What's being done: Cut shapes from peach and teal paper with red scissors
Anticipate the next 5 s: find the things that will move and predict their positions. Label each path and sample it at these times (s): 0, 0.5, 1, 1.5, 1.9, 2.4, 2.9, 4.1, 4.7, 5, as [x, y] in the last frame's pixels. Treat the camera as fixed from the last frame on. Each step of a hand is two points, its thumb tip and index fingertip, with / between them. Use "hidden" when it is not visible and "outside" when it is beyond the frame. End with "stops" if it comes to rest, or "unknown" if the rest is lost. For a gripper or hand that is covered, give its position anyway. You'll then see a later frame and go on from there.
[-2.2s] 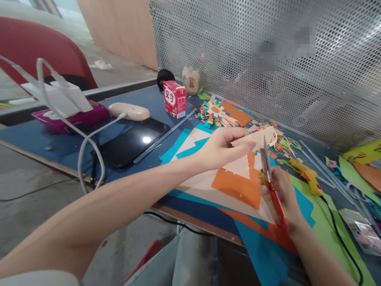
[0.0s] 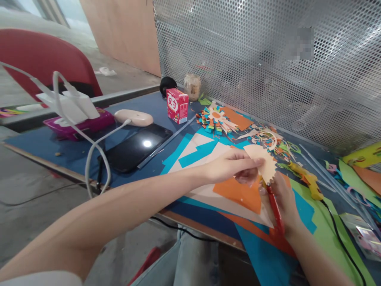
small peach paper cutout: [263, 161] [248, 139] [245, 125] [257, 143] [257, 148] [257, 147] [256, 147] [256, 149] stops
left hand: [275, 159]/[246, 184] [254, 138]/[248, 158] [248, 127]/[241, 132] [256, 141]/[253, 147] [257, 145]/[256, 148] [257, 144]/[257, 148] [257, 143]/[256, 149] [264, 148]/[254, 152] [266, 150]/[254, 154] [258, 151]/[251, 158]

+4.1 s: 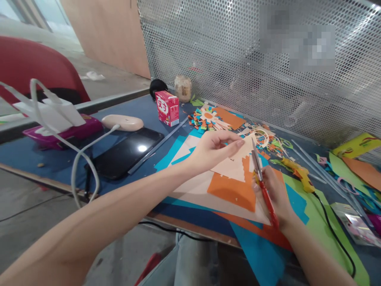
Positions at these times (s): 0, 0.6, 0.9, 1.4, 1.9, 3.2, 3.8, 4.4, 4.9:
small peach paper cutout: [245, 147] [245, 148] [246, 150] [248, 155] [256, 156] [242, 138] [242, 141] stops
left hand: [252, 145]/[243, 150] [254, 147]/[244, 152] [247, 148]/[240, 156] [249, 153]/[239, 167] [253, 153]/[246, 172] [244, 137]/[234, 137] [247, 141]/[240, 141] stops

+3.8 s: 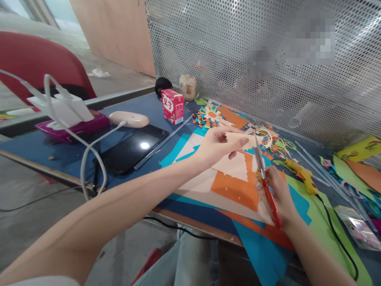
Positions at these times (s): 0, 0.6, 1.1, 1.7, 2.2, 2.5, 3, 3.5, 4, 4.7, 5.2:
small peach paper cutout: [247, 141] [248, 141] [248, 141] [249, 141] [249, 141] [250, 143] [251, 151] [254, 156] [261, 161] [249, 142] [248, 138]
left hand: [252, 141]/[246, 140] [253, 140]/[246, 140] [250, 140]/[245, 141] [249, 139]/[245, 143] [249, 140]/[245, 146] [249, 140]/[244, 149] [255, 149]/[246, 155] [256, 153]/[246, 164] [262, 157]/[252, 170] [250, 138]/[242, 149] [249, 138]/[246, 142]

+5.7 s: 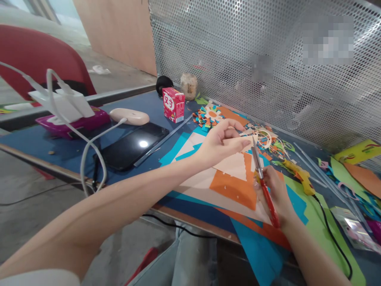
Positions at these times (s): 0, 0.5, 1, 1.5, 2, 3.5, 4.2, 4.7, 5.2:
small peach paper cutout: [246, 141] [245, 142] [247, 144] [248, 144] [247, 143] [249, 149] [251, 157] [256, 161] [249, 144]
left hand: [250, 142]/[242, 134] [252, 143]/[241, 133] [251, 143]/[244, 138] [253, 143]/[244, 147] [251, 141]/[243, 146] [254, 146]/[243, 152] [254, 151]/[240, 161] [256, 153]/[249, 168] [249, 142]/[242, 151]

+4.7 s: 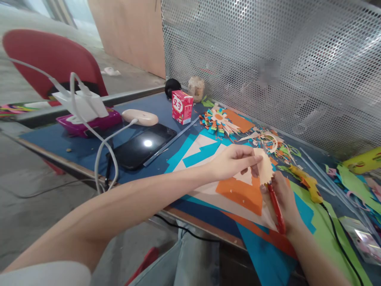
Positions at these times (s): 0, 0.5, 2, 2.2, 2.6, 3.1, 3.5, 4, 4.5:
small peach paper cutout: [264, 166] [257, 149] [253, 143] [254, 143] [254, 143] [254, 144] [254, 144] [255, 145] [256, 146]
left hand: [264, 158]/[257, 172] [257, 146]/[250, 155] [252, 138]/[253, 138] [252, 138]/[253, 139] [251, 138]/[254, 139] [251, 139]/[254, 139] [251, 139]/[254, 139] [251, 140]/[252, 141] [252, 142]/[252, 144]

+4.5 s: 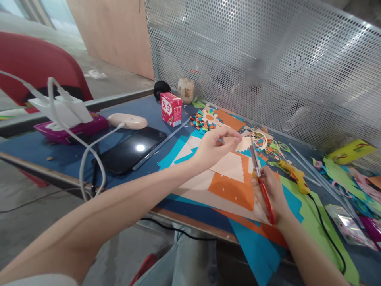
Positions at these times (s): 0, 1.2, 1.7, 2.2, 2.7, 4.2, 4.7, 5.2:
small peach paper cutout: [243, 144] [252, 158] [247, 146] [242, 138] [239, 135] [240, 139] stops
left hand: [239, 139]/[240, 141] [252, 153]/[246, 163] [247, 148]/[242, 149] [237, 134]/[236, 133] [240, 133]/[235, 127] [242, 136]/[236, 131] [237, 135]/[237, 130] [239, 135]/[237, 131]

